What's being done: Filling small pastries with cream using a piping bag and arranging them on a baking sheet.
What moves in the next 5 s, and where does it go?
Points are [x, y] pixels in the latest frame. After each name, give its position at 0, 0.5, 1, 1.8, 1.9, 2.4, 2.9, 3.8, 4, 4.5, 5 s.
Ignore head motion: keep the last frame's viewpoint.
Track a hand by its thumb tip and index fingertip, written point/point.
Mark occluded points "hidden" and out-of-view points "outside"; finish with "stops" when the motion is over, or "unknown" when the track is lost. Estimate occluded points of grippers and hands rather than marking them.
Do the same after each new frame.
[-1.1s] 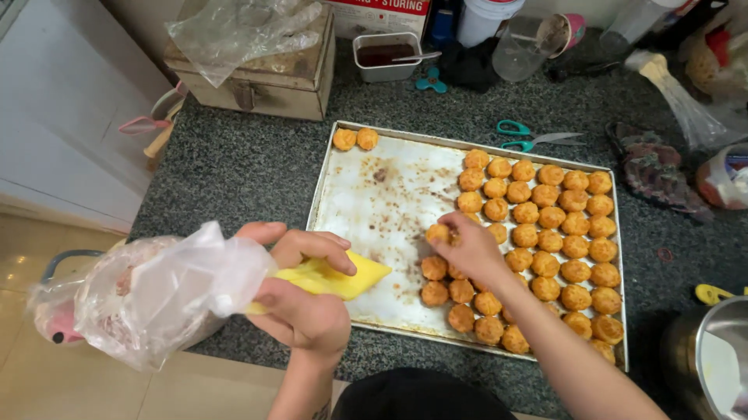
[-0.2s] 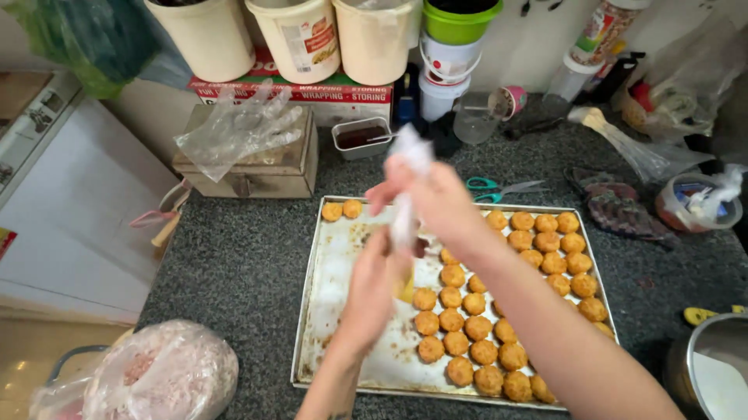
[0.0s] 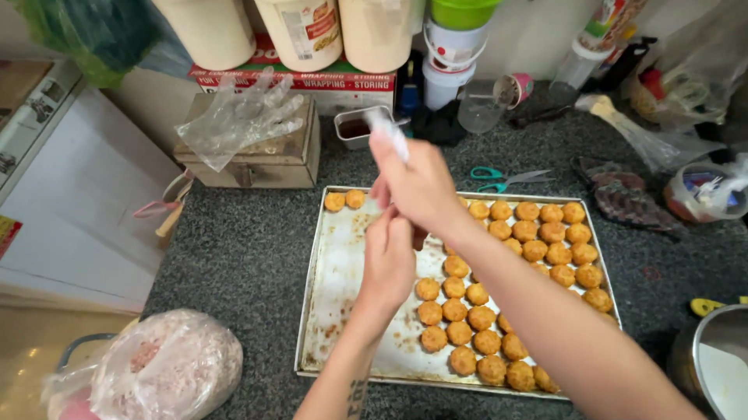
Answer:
piping bag with yellow cream: [400, 216] [395, 213] [316, 233] [207, 259] [210, 259] [245, 293] [269, 342] [310, 364] [310, 364] [247, 314] [239, 292]
small golden puff pastry: [354, 199] [354, 199] [354, 199] [357, 195] [360, 207] [401, 268] [414, 297] [413, 300] [412, 298] [441, 246] [427, 266]
left hand: [404, 219]/[421, 238] [396, 224]/[403, 235] [334, 242]/[348, 235] [178, 252]/[221, 262] [177, 254]/[225, 266] [220, 287]/[290, 297] [268, 332]/[339, 338] [324, 349]/[370, 362] [321, 348]/[367, 362] [237, 300]/[297, 305] [224, 277]/[276, 286]
right hand: [369, 137]/[376, 205] [354, 99]/[376, 137] [246, 118]/[272, 132] [362, 212]/[356, 188] [367, 226]/[360, 200] [415, 277]/[391, 258] [427, 304]/[400, 289] [427, 301]/[399, 290] [425, 300]/[398, 288] [434, 248]/[447, 238] [424, 256]/[434, 248]

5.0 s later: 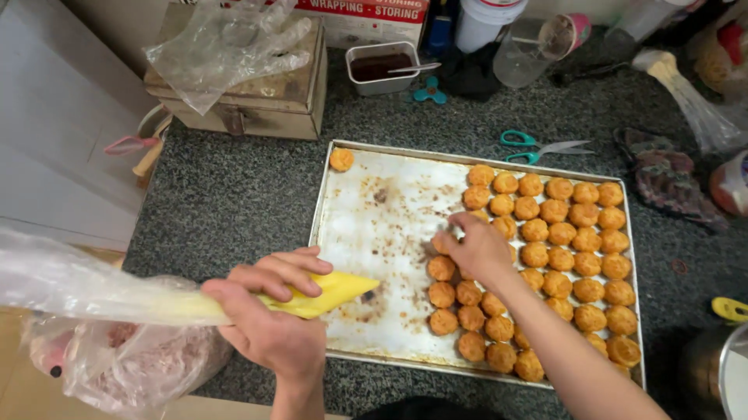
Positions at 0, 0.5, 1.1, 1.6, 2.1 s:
piping bag with yellow cream: [234, 303] [157, 266] [182, 284] outside outside
small golden puff pastry: [442, 243] hidden hidden [454, 256] [454, 256]
small golden puff pastry: [341, 159] [340, 158] [390, 203] [450, 295] [447, 319]
left hand: [214, 284]/[281, 294] [129, 267]/[206, 257] [149, 284]/[240, 273] outside/[373, 395] outside
right hand: [441, 233]/[451, 223] [339, 180]/[350, 154] [396, 211]/[381, 184] [464, 288]/[422, 261] [465, 309]/[418, 276]

